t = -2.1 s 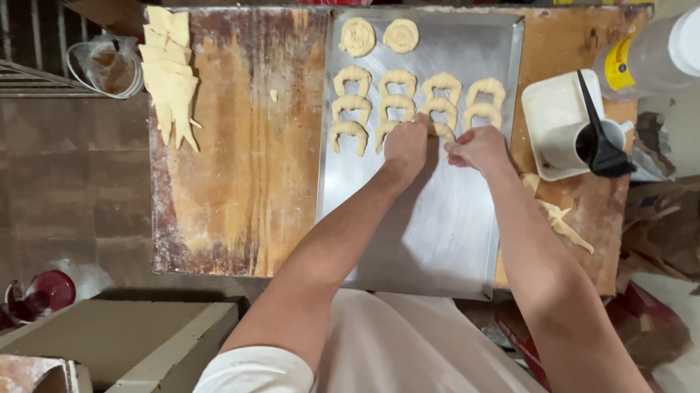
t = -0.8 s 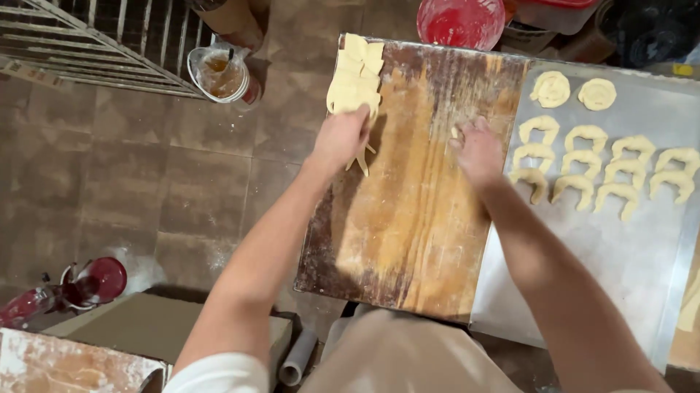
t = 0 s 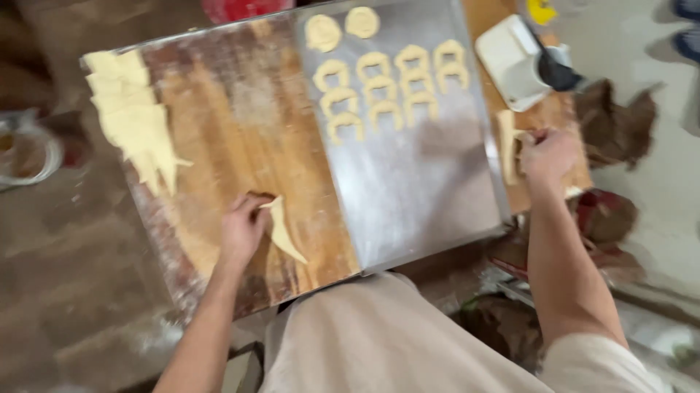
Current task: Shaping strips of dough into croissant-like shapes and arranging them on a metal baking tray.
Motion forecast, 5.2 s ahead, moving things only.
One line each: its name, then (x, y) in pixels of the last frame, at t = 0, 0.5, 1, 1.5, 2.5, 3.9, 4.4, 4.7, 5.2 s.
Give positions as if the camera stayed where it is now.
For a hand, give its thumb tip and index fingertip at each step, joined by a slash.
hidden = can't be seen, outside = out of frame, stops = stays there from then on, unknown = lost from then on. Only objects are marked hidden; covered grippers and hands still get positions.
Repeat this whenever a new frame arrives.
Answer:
croissant dough piece: (280, 227) (282, 226) (271, 232) (273, 186) (270, 159) (253, 130) (340, 197) (469, 142) (474, 86)
left hand: (272, 208)/(274, 197) (258, 223)/(260, 217) (278, 275)/(264, 263) (286, 213)/(274, 182) (289, 177)/(266, 145) (215, 222)/(178, 199) (324, 201)/(325, 173) (447, 142)/(452, 135) (473, 95)/(468, 96)
right hand: (521, 139)/(525, 137) (284, 210)/(280, 204) (265, 218)/(263, 205) (259, 153)/(259, 138) (265, 122)/(277, 122) (229, 154)/(244, 109) (334, 201)/(332, 182) (474, 147)/(479, 133) (487, 94)/(495, 86)

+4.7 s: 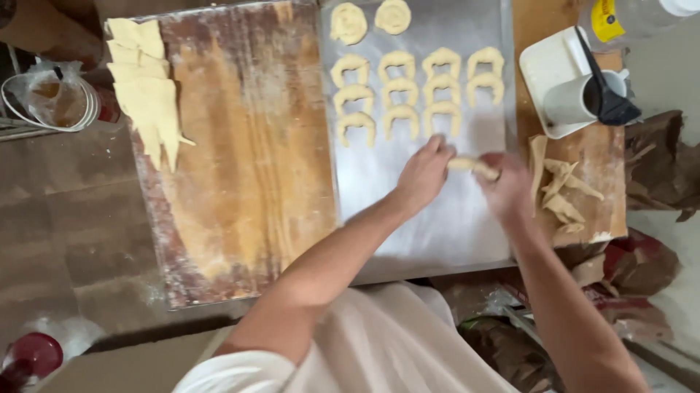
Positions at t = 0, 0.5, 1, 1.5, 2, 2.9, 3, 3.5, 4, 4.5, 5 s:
croissant dough piece: (468, 165) (484, 103) (484, 103) (482, 110) stops
croissant dough piece: hidden (175, 113) (175, 113) (137, 115) (145, 157) (232, 236) (222, 247) (230, 197) (229, 180) (232, 189) (233, 169)
left hand: (440, 164)/(447, 157) (480, 114)/(475, 115) (480, 134)/(473, 111) (158, 141)/(158, 127) (154, 159)/(150, 150) (231, 245)/(226, 238) (242, 277)/(231, 264) (259, 220)/(238, 189) (245, 208)/(236, 195) (255, 216)/(243, 183) (239, 189)/(234, 171)
right hand: (471, 173)/(478, 158) (497, 115)/(507, 107) (493, 137)/(516, 134) (436, 219)/(435, 230) (171, 193)/(159, 162) (257, 229)/(263, 219) (247, 221)/(248, 207) (238, 169)/(247, 153) (240, 151)/(256, 148) (239, 143)/(254, 138) (240, 137)/(254, 133)

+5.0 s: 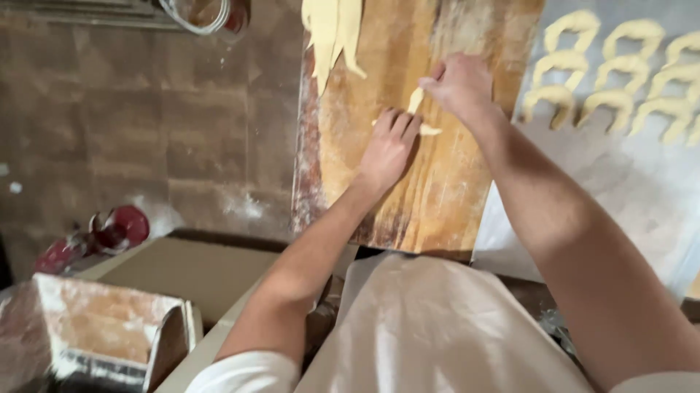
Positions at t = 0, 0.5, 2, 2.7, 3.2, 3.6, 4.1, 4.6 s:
croissant dough piece: (415, 117) (413, 114) (544, 128) (556, 134) (541, 129) stops
croissant dough piece: hidden hidden hidden hidden (328, 36) (391, 147) (415, 178) (397, 199)
left hand: (414, 141)/(416, 120) (456, 102)/(449, 54) (523, 141)/(522, 137) (541, 164)/(532, 132) (316, 16)/outside (387, 148)/(377, 133) (403, 157)/(402, 153) (402, 249)/(394, 233)
right hand: (423, 83)/(437, 82) (449, 54)/(455, 57) (559, 143)/(575, 143) (543, 167)/(571, 165) (524, 230)/(525, 237) (423, 171)/(425, 135) (429, 161)/(429, 152) (410, 180)/(410, 165)

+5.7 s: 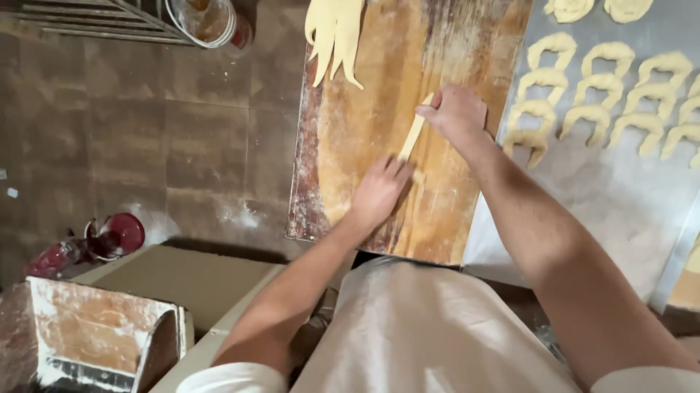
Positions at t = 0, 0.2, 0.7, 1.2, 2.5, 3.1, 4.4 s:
croissant dough piece: (411, 140) (408, 153) (427, 128) (412, 152) (591, 187) (603, 152) (585, 155)
left hand: (402, 190)/(410, 166) (401, 207)/(408, 179) (453, 137)/(438, 105) (422, 184)/(429, 151) (556, 185)/(570, 174) (573, 159)/(569, 159) (323, 37)/(320, 27)
right hand: (418, 119)/(436, 118) (422, 115)/(440, 113) (454, 91)/(458, 99) (428, 104)/(443, 103) (587, 197)/(589, 179) (603, 163)/(616, 165) (484, 212)/(489, 192)

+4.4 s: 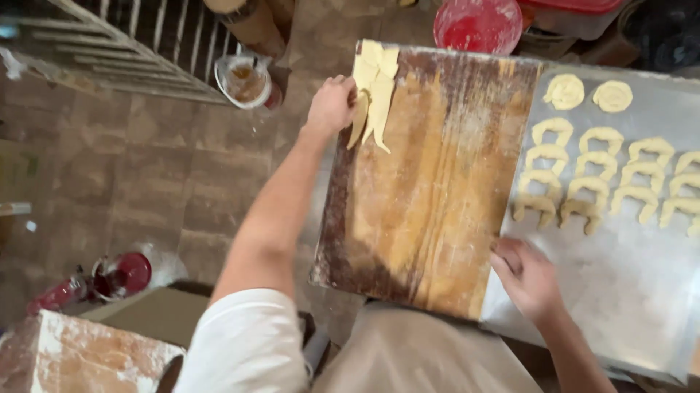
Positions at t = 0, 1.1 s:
croissant dough piece: (359, 111) (418, 247)
left hand: (351, 103)/(349, 95) (412, 261)/(400, 255)
right hand: (494, 257)/(498, 239) (432, 242)/(436, 238)

